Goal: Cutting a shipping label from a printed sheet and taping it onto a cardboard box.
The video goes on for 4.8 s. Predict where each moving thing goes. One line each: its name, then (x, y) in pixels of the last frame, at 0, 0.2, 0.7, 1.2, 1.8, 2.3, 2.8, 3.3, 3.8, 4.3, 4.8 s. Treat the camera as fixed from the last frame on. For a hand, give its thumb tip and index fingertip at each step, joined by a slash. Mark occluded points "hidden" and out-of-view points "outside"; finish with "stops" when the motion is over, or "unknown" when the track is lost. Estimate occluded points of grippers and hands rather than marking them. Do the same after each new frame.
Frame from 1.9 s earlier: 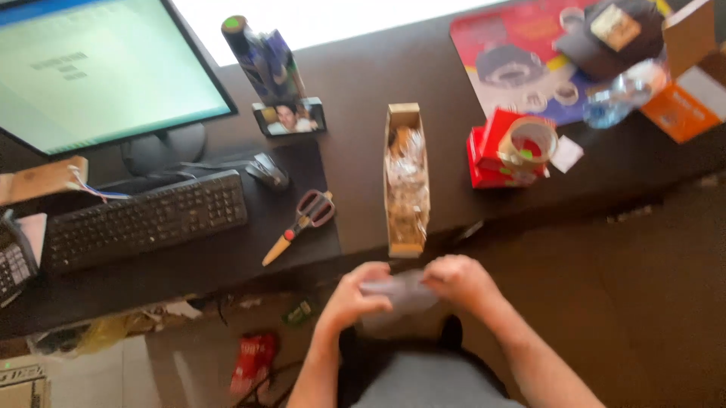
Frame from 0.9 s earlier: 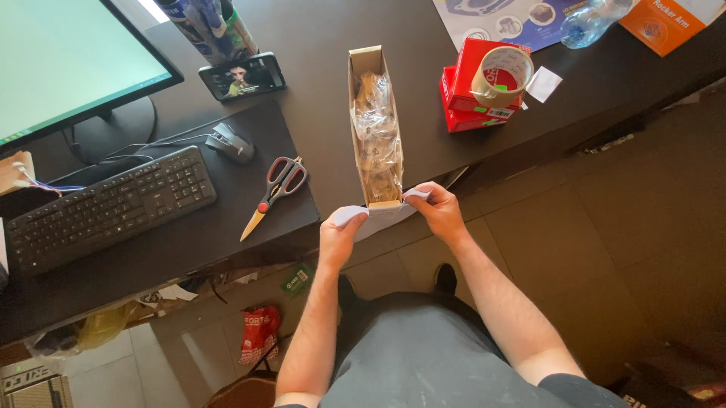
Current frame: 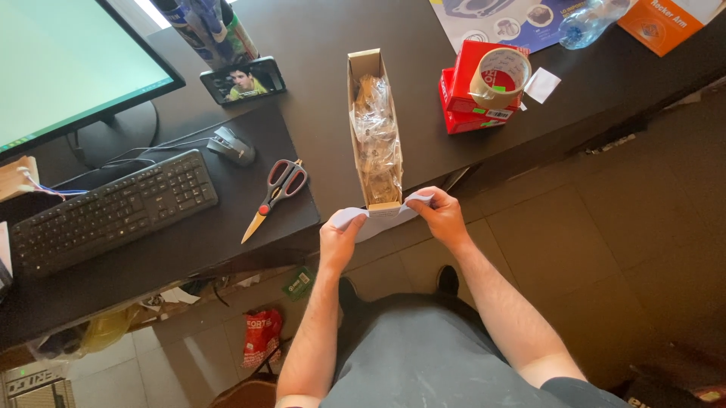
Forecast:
left hand: (367, 217)/(363, 214) (367, 217)/(363, 214) (368, 217)/(363, 213) (369, 215)/(363, 209) (369, 213)/(363, 206) (372, 215)/(364, 208) (367, 219)/(366, 216) (361, 224)/(365, 217) (357, 225)/(365, 220) (356, 209)/(359, 212) (396, 231)/(364, 215)
right hand: (407, 204)/(413, 198) (408, 204)/(414, 199) (411, 201)/(417, 196) (406, 197)/(412, 193) (400, 197)/(405, 193) (404, 201)/(410, 190) (415, 196)/(419, 191) (424, 191)/(422, 189) (423, 189)/(422, 187) (415, 190)/(414, 190) (415, 192)/(415, 193)

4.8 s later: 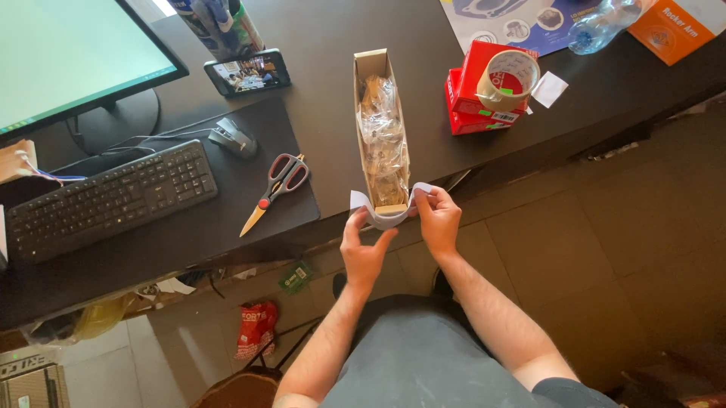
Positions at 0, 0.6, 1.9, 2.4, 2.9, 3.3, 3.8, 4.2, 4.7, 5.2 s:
left hand: (396, 230)/(365, 213) (387, 217)/(371, 214) (382, 218)/(373, 215) (380, 217)/(374, 214) (381, 216)/(376, 215) (382, 216)/(377, 215) (381, 216)/(376, 215) (380, 217)/(375, 216) (384, 216)/(373, 212) (386, 214)/(375, 213)
right hand: (417, 192)/(417, 193) (414, 209)/(420, 207) (406, 212)/(410, 210) (407, 213)/(409, 211) (409, 212)/(411, 209) (409, 211)/(411, 208) (410, 211)/(410, 208) (409, 212)/(410, 209) stops

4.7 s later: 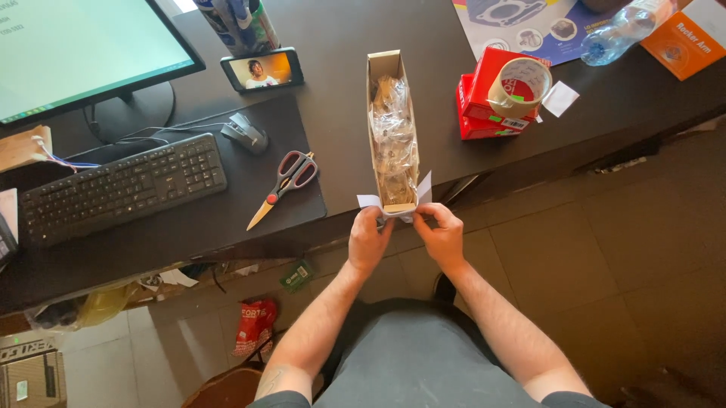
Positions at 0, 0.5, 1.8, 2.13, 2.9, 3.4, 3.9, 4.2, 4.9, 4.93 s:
scissors with black and red handles: (281, 188) (281, 188) (281, 188) (281, 188) (281, 188) (261, 192) (257, 194) (278, 195) (290, 218) (282, 217)
white printed paper sheet: (398, 216) (399, 216) (397, 216) (394, 232) (255, 243) (208, 268) (214, 266) (203, 261) (172, 256) (176, 256)
left hand: (390, 217)/(379, 212) (392, 215)/(381, 214) (400, 225)/(377, 214) (380, 222)/(358, 199) (200, 239)/(205, 228) (164, 253)/(165, 254) (168, 252)/(171, 250) (160, 245)/(162, 245) (193, 229)/(196, 228) (198, 232)/(201, 230)
right hand: (415, 214)/(417, 211) (410, 213)/(416, 212) (410, 201)/(420, 200) (409, 202)/(421, 202) (354, 252)/(354, 256) (286, 191)/(274, 180) (274, 204)/(266, 171) (299, 207)/(303, 189) (262, 252)/(274, 233) (257, 252)/(268, 233)

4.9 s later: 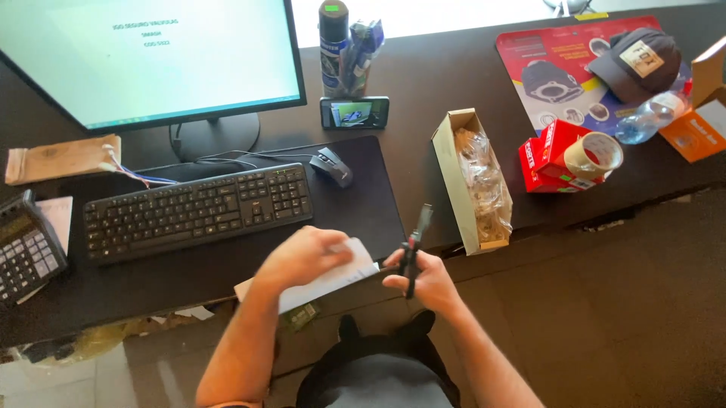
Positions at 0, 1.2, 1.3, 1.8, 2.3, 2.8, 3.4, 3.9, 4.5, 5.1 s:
scissors with black and red handles: (414, 249) (429, 259) (433, 263) (414, 326) (401, 308) (400, 305) (398, 306) (398, 304) (396, 299) (393, 291)
white printed paper sheet: (321, 281) (357, 226) stops
left hand: (350, 258)/(343, 256) (366, 265)/(370, 268) (363, 264)/(363, 265) (379, 260)/(377, 262) stops
right hand: (382, 283)/(389, 265) (394, 260)/(398, 272) (397, 273)/(399, 278) (410, 350)/(414, 357) (392, 322)/(393, 335) (391, 321)/(395, 339) (392, 321)/(396, 340) (391, 321)/(396, 342) (389, 312)/(392, 333) (385, 306)/(390, 326)

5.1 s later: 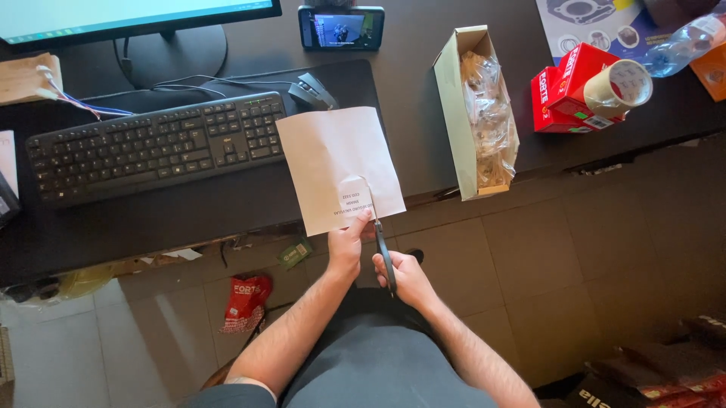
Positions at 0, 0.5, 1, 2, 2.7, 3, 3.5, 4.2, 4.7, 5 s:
scissors with black and red handles: (381, 240) (379, 239) (380, 236) (381, 248) (379, 257) (376, 261) (378, 258) (386, 267) (386, 265) (384, 259)
white printed paper sheet: (340, 169) (340, 169) (344, 171) (349, 164) (328, 160) (347, 179) (365, 191) (370, 178) (375, 191) (376, 187)
left hand: (369, 208)/(367, 211) (369, 209)/(365, 210) (372, 213)/(367, 216) (341, 215)/(342, 216) (319, 211)/(322, 214) (317, 220)/(319, 224) (328, 207)/(330, 209) (342, 198)/(344, 204) (338, 198)/(344, 202) (342, 204)/(345, 205)
right hand: (372, 255)/(377, 275) (370, 252)/(375, 271) (371, 247)/(374, 268) (375, 263)/(381, 282) (372, 276)/(381, 291) (368, 282)/(379, 297) (373, 275)/(377, 290) (383, 287)/(385, 303) (382, 281)/(380, 298) (377, 272)/(375, 291)

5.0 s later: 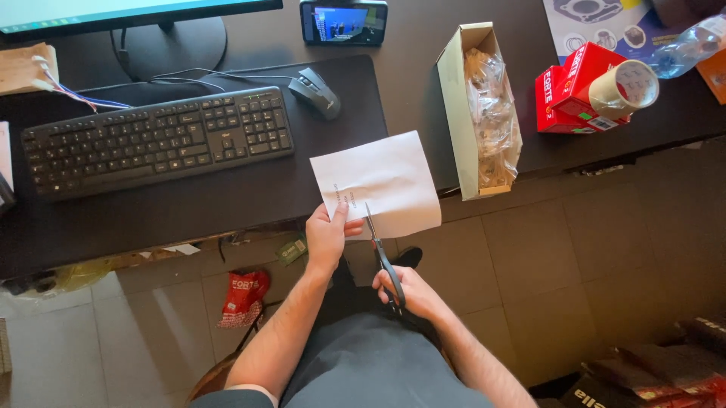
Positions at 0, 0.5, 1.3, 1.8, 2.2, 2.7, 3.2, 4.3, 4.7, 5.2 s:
scissors with black and red handles: (383, 258) (385, 256) (384, 256) (383, 254) (383, 254) (381, 249) (381, 246) (377, 238) (376, 235) (375, 231)
right hand: (375, 272)/(373, 291) (377, 270)/(376, 288) (376, 269)/(377, 290) (376, 270)/(379, 289) (375, 269)/(379, 288) (373, 263)/(375, 282) (372, 260)/(376, 278) (365, 251)/(371, 268) (365, 245)/(370, 264) (364, 243)/(372, 261)

